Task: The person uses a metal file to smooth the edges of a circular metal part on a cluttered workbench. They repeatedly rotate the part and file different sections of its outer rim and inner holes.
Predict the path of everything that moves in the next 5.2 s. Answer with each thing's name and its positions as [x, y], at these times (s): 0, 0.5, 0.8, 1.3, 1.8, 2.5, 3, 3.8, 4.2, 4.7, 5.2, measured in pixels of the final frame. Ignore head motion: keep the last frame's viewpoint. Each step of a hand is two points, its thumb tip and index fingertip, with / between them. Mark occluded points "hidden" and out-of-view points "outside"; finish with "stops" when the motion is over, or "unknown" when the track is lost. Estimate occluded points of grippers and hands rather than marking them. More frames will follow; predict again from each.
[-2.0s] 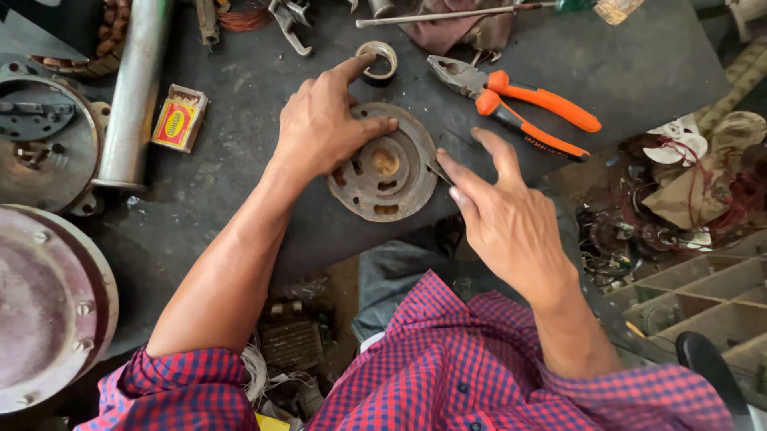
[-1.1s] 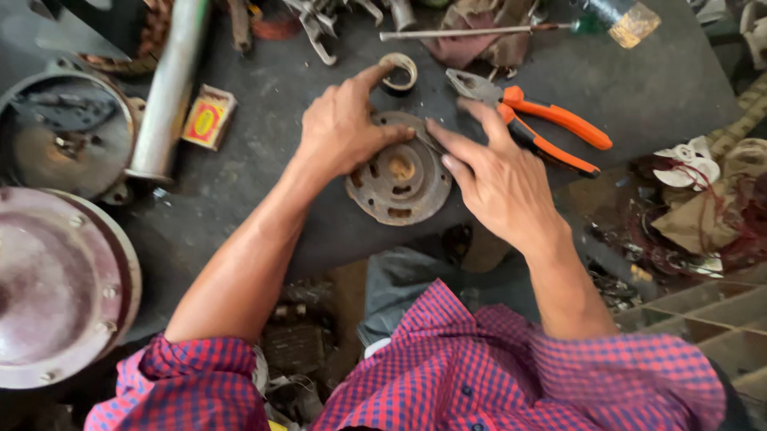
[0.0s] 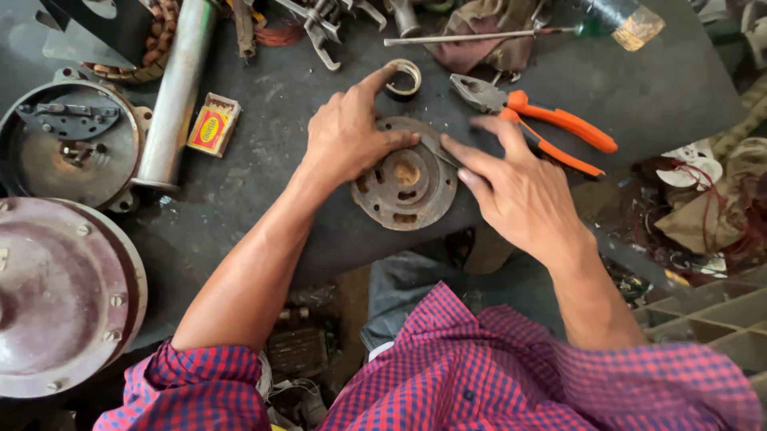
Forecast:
round slotted metal plate: [404, 174] [403, 169] [405, 167] [396, 148] stops
long flat metal file blade: [568, 224] [570, 268] [569, 289] [566, 272] [547, 258] [547, 257] [547, 288] [543, 289] [536, 290] [536, 290] [556, 265]
left hand: [414, 141]/[390, 59] [414, 137]/[391, 55] [416, 133]/[393, 49] [399, 114]/[371, 65] [402, 112]/[383, 63] [402, 112]/[380, 64] [398, 111]/[377, 60] [397, 113]/[374, 62] [398, 112]/[375, 59] [398, 115]/[375, 65] [400, 118]/[377, 69]
right hand: [455, 162]/[437, 131] [480, 209]/[467, 171] [474, 222]/[461, 184] [475, 207]/[466, 170] [470, 203]/[460, 166] [465, 198]/[456, 162] [455, 227]/[442, 186] [450, 236]/[433, 195] [448, 236]/[430, 197] [445, 234]/[428, 196] [467, 207]/[458, 172]

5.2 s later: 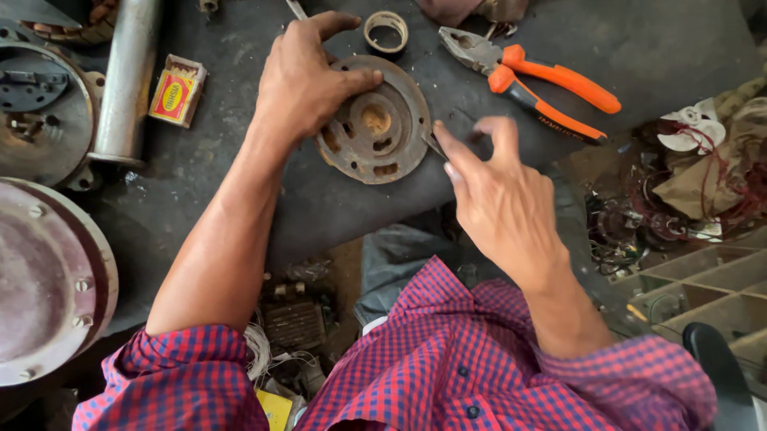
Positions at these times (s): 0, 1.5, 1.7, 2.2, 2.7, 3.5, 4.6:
round slotted metal plate: [374, 120] [375, 113] [376, 112] [379, 112] [376, 110] [374, 112] [378, 104]
long flat metal file blade: [542, 237] [545, 219] [547, 209] [555, 217] [527, 209] [538, 228] [519, 218]
left hand: [376, 81]/[349, 26] [386, 76]/[346, 33] [389, 78]/[358, 34] [391, 75]/[365, 27] [390, 74]/[368, 4] [387, 75]/[369, 0] [390, 65]/outside
right hand: [448, 177]/[439, 139] [413, 207]/[391, 171] [410, 212]/[384, 178] [416, 212]/[392, 180] [379, 206]/[346, 167] [395, 212]/[374, 180] [378, 204]/[355, 169]

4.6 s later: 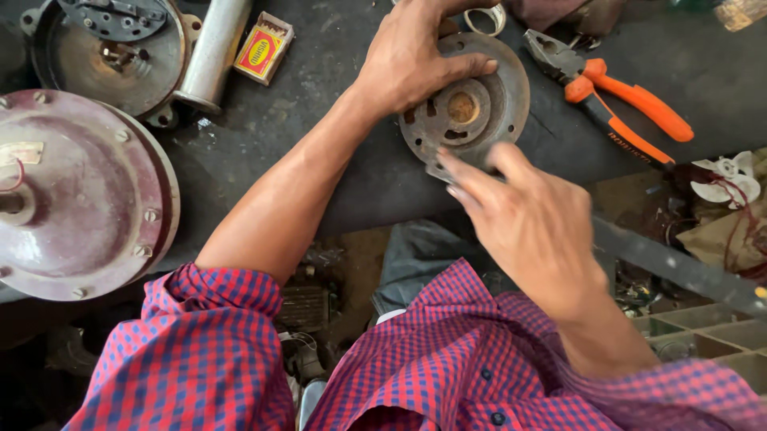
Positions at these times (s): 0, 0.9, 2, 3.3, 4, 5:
long flat metal file blade: [605, 237] [594, 235] [593, 241] [587, 227] stops
left hand: [488, 67]/outside [485, 73]/[477, 10] stops
right hand: [455, 197]/[442, 158] [450, 187]/[442, 152] [444, 187]/[433, 147] [448, 176]/[441, 141] [443, 177]/[434, 142] [440, 167]/[431, 130]

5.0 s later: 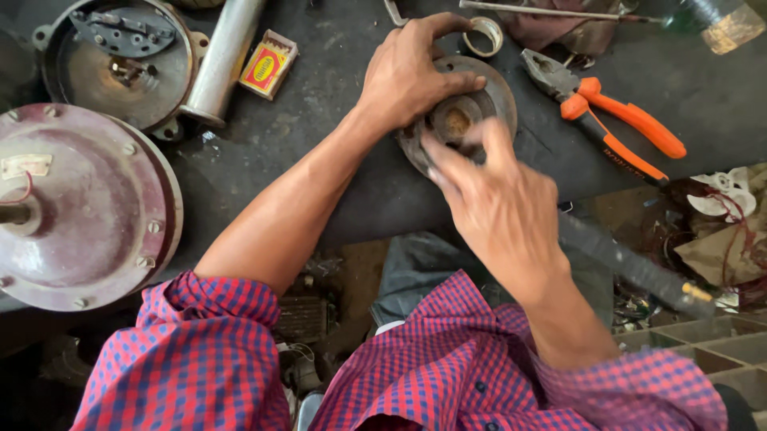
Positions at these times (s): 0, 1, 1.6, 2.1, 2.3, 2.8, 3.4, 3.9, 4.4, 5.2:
long flat metal file blade: [570, 231] [592, 233] [640, 249] [605, 229] [627, 243] [633, 241] [634, 249] [600, 245] [607, 256] [587, 241]
left hand: [478, 86]/[461, 25] [475, 84]/[460, 27] [480, 86]/[450, 29] [480, 85]/[450, 28] [480, 85]/[448, 35] [488, 87]/[463, 19] [483, 86]/[465, 18] [486, 83]/[463, 19] [485, 82]/[465, 17] [483, 87]/[475, 14]
right hand: [431, 176]/[422, 140] [455, 183]/[450, 145] [488, 211]/[481, 178] [465, 210]/[457, 175] [479, 212]/[473, 179] [474, 202]/[464, 168] [472, 206]/[465, 174] [460, 214]/[453, 181] [460, 210]/[456, 177] [447, 203]/[437, 167]

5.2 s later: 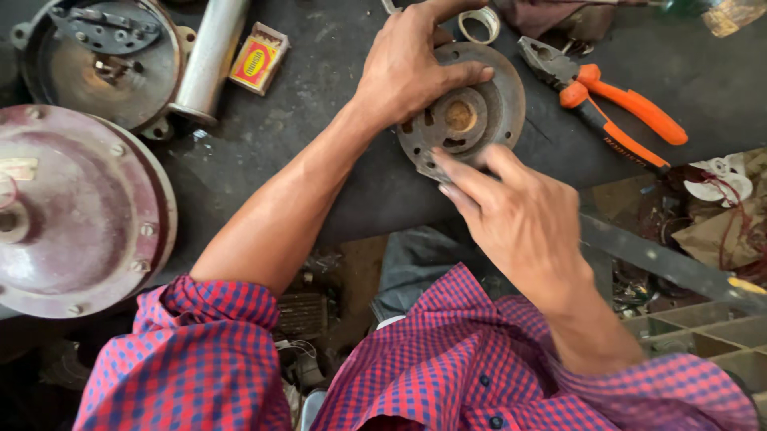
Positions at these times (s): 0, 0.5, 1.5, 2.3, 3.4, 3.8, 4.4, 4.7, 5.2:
round slotted metal plate: [460, 111] [457, 110] [460, 115] [459, 121] stops
long flat metal file blade: [596, 235] [583, 236] [609, 243] [656, 219] [648, 279] [647, 275] [646, 272] [647, 273] [642, 235]
left hand: [486, 75]/outside [484, 78]/outside [484, 79]/[469, 12] [484, 81]/[472, 16] stops
right hand: [450, 197]/[440, 160] [446, 191]/[438, 156] [474, 199]/[469, 164] [500, 199]/[492, 163] [537, 187]/[538, 152] [536, 187]/[535, 152] [536, 179]/[537, 144] [538, 176]/[541, 141] [535, 160]/[539, 126]

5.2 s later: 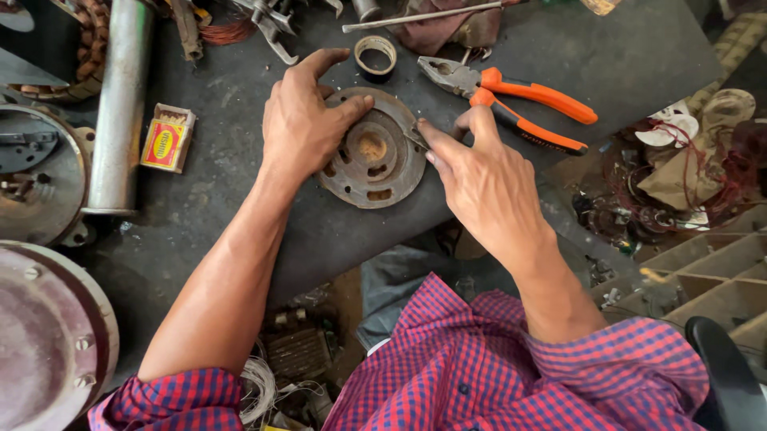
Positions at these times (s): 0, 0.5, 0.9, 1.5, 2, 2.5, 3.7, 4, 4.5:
round slotted metal plate: [372, 147] [374, 151] [375, 154] [379, 151] [387, 163] [387, 163] [384, 147] [390, 137] [386, 134]
long flat metal file blade: [551, 214] [568, 235] [560, 226] [506, 169] [508, 156] [503, 165] [522, 186] [575, 228] [571, 242]
left hand: [370, 103]/[343, 51] [369, 105]/[342, 52] [370, 107]/[342, 48] [363, 136]/[339, 23] [654, 392]/[740, 335] outside [401, 197]/[305, 94] [386, 131]/[352, 29] [381, 112]/[377, 26]
right hand: [436, 169]/[429, 137] [436, 166]/[426, 132] [438, 161]/[429, 130] [449, 123]/[450, 73] [460, 132]/[462, 81] [449, 129]/[452, 86] [451, 156]/[454, 108] [469, 174]/[454, 137] [469, 191]/[450, 150]

